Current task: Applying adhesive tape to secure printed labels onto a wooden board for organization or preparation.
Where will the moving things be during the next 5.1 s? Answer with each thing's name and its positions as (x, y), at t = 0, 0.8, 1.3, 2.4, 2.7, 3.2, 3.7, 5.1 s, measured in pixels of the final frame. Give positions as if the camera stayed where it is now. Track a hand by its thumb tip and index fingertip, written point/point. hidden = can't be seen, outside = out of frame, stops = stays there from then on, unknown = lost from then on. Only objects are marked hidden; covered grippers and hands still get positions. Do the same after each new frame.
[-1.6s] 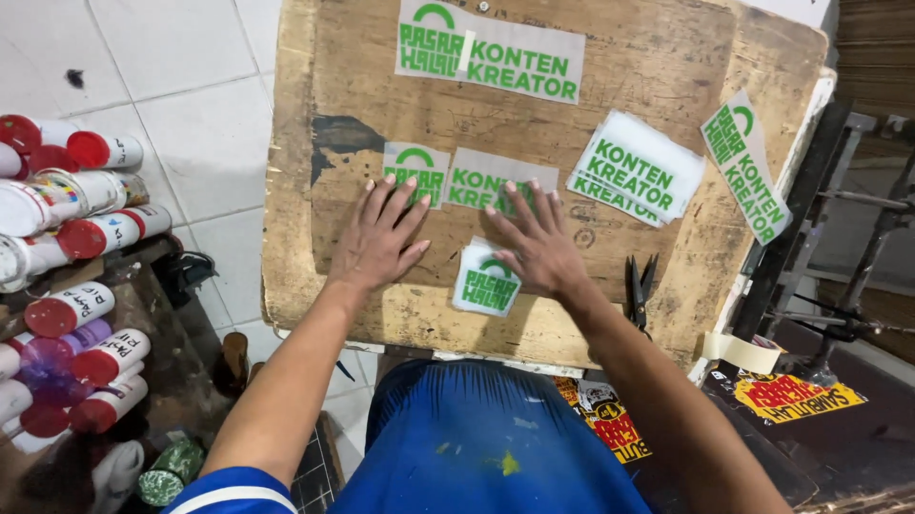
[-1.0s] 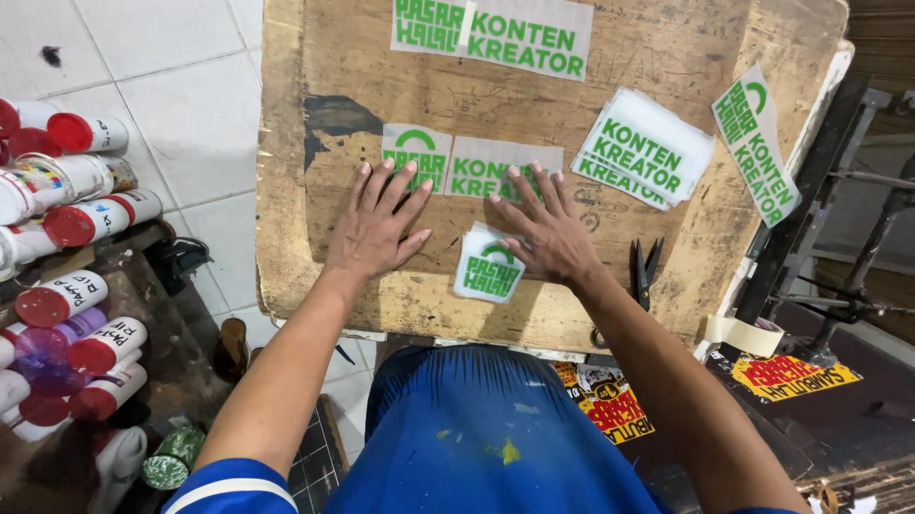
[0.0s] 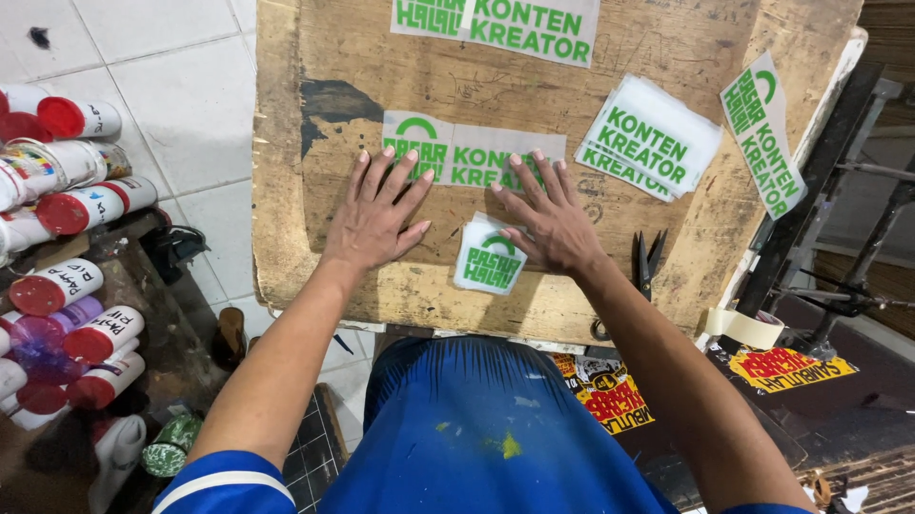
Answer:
black scissors: (645, 278) (645, 278) (645, 278) (644, 297) (651, 298) (694, 358) (733, 412) (727, 379)
left hand: (429, 221)/(433, 173) (429, 221)/(434, 174) (429, 221)/(433, 173) (482, 299)/(486, 272) (579, 328)/(585, 307) (770, 379)/(748, 325) (715, 337)/(707, 327) (708, 333)/(700, 326)
right hand: (498, 230)/(489, 185) (495, 230)/(487, 185) (495, 230)/(488, 185) (634, 328)/(644, 322) (614, 339)/(641, 334) (740, 428)/(745, 398) (719, 443)/(717, 440) (738, 401)/(717, 414)

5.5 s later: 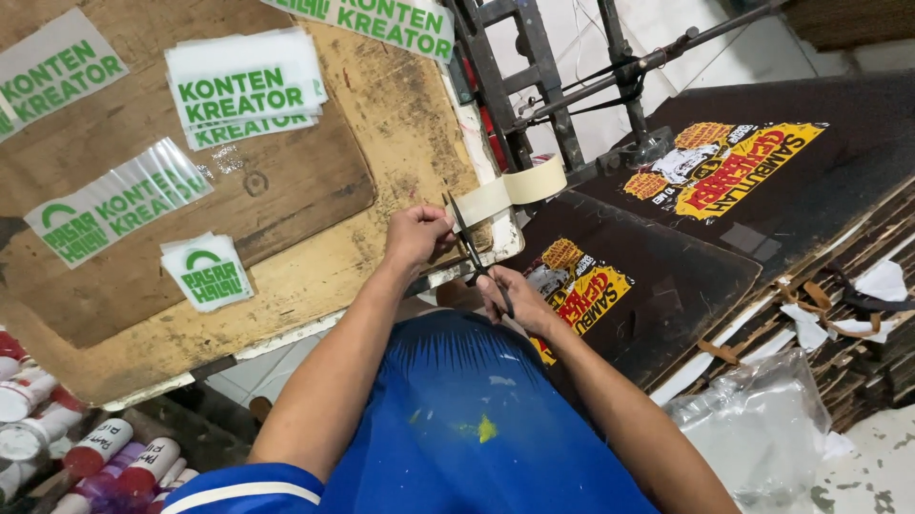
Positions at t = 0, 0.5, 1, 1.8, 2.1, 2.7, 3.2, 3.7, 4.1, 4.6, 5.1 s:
green PASAR HALAL logo label: (69, 230) (69, 230) (69, 230) (69, 230) (67, 229) (71, 227) (77, 226) (78, 228) (68, 228) (94, 223) (102, 222)
green KONTEN KREATOR text label: (150, 187) (150, 187) (150, 187) (150, 187) (153, 191) (157, 192) (156, 190) (152, 191) (155, 188) (156, 189) (169, 187)
black scissors: (473, 256) (470, 259) (329, 242) (143, 230) stops
small piece of masking tape: hidden (437, 228) (259, 292) (110, 262) hidden hidden hidden hidden (60, 251) (23, 232) (40, 228)
left hand: (450, 221)/(446, 218) (439, 233)/(436, 229) (245, 310)/(254, 295) (35, 302)/(32, 285) (42, 277)/(23, 256) (50, 275)/(32, 251) (58, 277)/(42, 251) (51, 274)/(44, 256) (44, 277)/(28, 250) (89, 279)/(55, 245) (87, 277)/(80, 256)
right hand: (475, 279)/(485, 302) (470, 287)/(487, 296) (353, 283)/(368, 251) (104, 269)/(110, 264) (73, 270)/(90, 255) (71, 273)/(99, 256) (65, 258)/(80, 240) (53, 257)/(71, 237) (47, 245)/(68, 233) (19, 215)/(34, 218) (33, 212)/(49, 217)

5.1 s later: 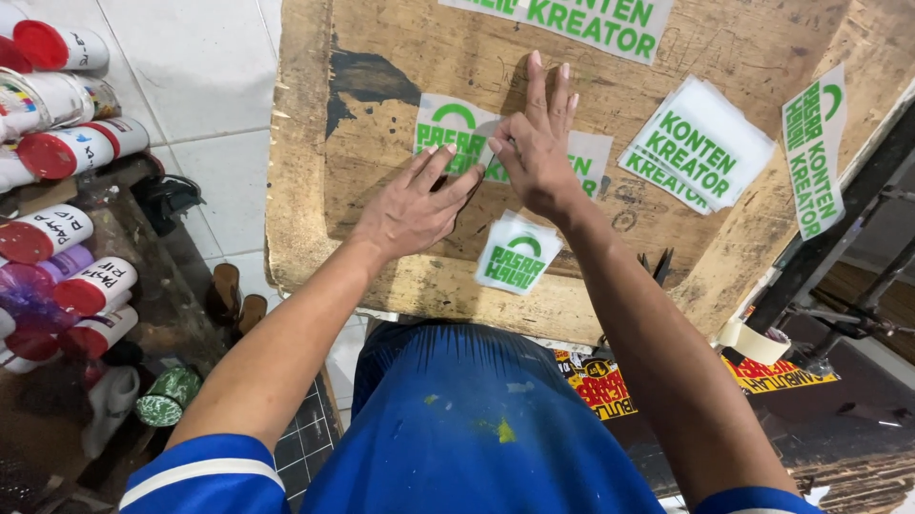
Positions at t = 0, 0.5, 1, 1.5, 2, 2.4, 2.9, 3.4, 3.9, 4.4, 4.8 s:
green PASAR HALAL logo label: (450, 133) (450, 132) (450, 133) (449, 132) (448, 133) (448, 136) (448, 139) (485, 22) outside outside outside
green KONTEN KREATOR text label: (550, 161) (550, 162) (549, 162) (548, 162) (548, 161) (539, 155) (545, 161) (581, 57) (593, 5) (594, 25) (594, 25)
small piece of masking tape: (488, 154) (486, 152) (485, 148) (483, 153) (483, 151) (486, 150) (487, 152) (522, 40) outside outside outside
left hand: (458, 211)/(465, 185) (455, 209)/(467, 181) (454, 209)/(469, 180) (456, 214)/(475, 173) (455, 209)/(465, 178) (432, 152)/(422, 110) (406, 133)/(384, 79) (395, 135)/(369, 73) (413, 124)/(383, 76) (503, 267)/(511, 234) (518, 283)/(527, 251)
right hand: (496, 135)/(495, 145) (480, 153)/(495, 147) (474, 145)/(504, 114) (483, 120)/(524, 75) (460, 170)/(516, 70) (521, 185)/(564, 114) (528, 184)/(553, 129) (560, 79)/(598, 24) (578, 39)/outside (705, 193)/(745, 165) (709, 180)/(731, 166)

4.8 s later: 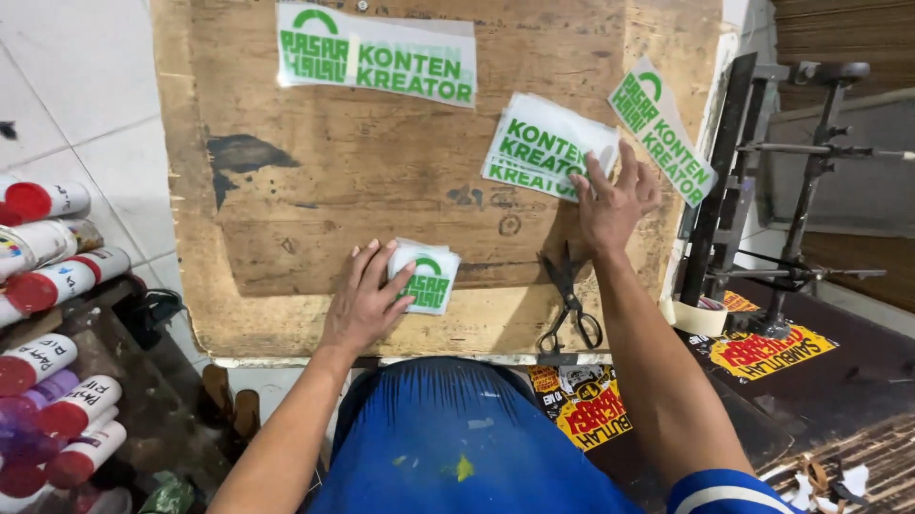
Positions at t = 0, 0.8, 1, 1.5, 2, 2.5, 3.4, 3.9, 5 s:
green PASAR HALAL logo label: (423, 281) (422, 279) (421, 280) (352, 197) (349, 179) (342, 182) (334, 185) stops
green KONTEN KREATOR text label: (550, 148) (549, 150) (549, 152) (550, 154) (531, 162) (423, 190) (415, 189) stops
left hand: (415, 296)/(415, 265) (413, 288)/(409, 268) (409, 284)/(405, 263) (330, 203)/(314, 177) (327, 185)/(304, 158) (355, 239)/(344, 198) (339, 248)/(333, 205) stops
right hand: (573, 172)/(589, 155) (572, 177)/(600, 153) (576, 172)/(611, 143) (600, 163)/(640, 134) (596, 164)/(603, 163) (456, 187)/(452, 184) (392, 255)/(397, 209) stops

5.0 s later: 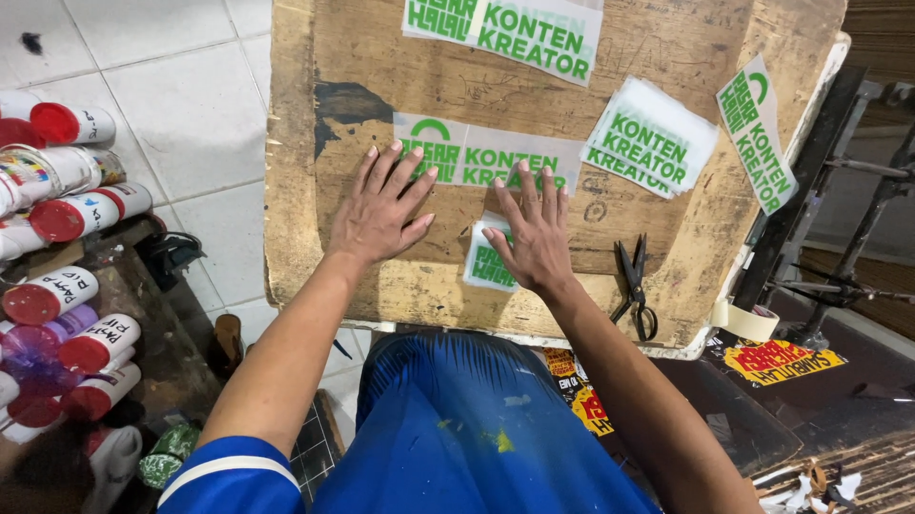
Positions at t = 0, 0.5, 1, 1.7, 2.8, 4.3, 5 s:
left hand: (434, 214)/(438, 169) (435, 214)/(438, 170) (435, 214)/(438, 170) (435, 214)/(439, 170) (434, 214)/(438, 170) (436, 213)/(438, 168) (449, 201)/(438, 161)
right hand: (484, 228)/(496, 181) (483, 229)/(496, 181) (482, 229)/(496, 181) (482, 229)/(496, 180) (484, 229)/(496, 180) (485, 228)/(496, 181) (649, 265)/(657, 260)

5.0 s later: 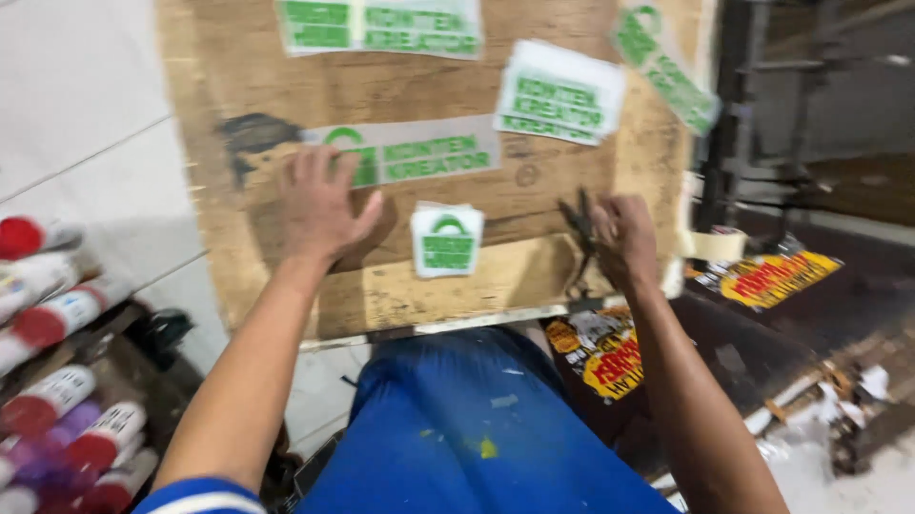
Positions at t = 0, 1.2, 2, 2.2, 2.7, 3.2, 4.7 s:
black scissors: (586, 246) (738, 354) (703, 322) (699, 306) (697, 303) (702, 298) (624, 242)
roll of cream masking tape: (721, 244) (796, 259) (772, 253) (773, 254) (774, 252) (782, 253) (743, 255)
left hand: (378, 198)/(354, 162) (745, 266)/(735, 234) (689, 259)/(678, 256) (688, 257)/(678, 256) (684, 262)/(671, 257) (683, 259)/(676, 259) (517, 276)/(530, 267)
right hand: (593, 211)/(601, 205) (731, 379)/(735, 371) (710, 346)/(702, 358) (708, 326)/(694, 342) (709, 322)/(690, 337) (709, 314)/(695, 332) (606, 277)/(625, 264)

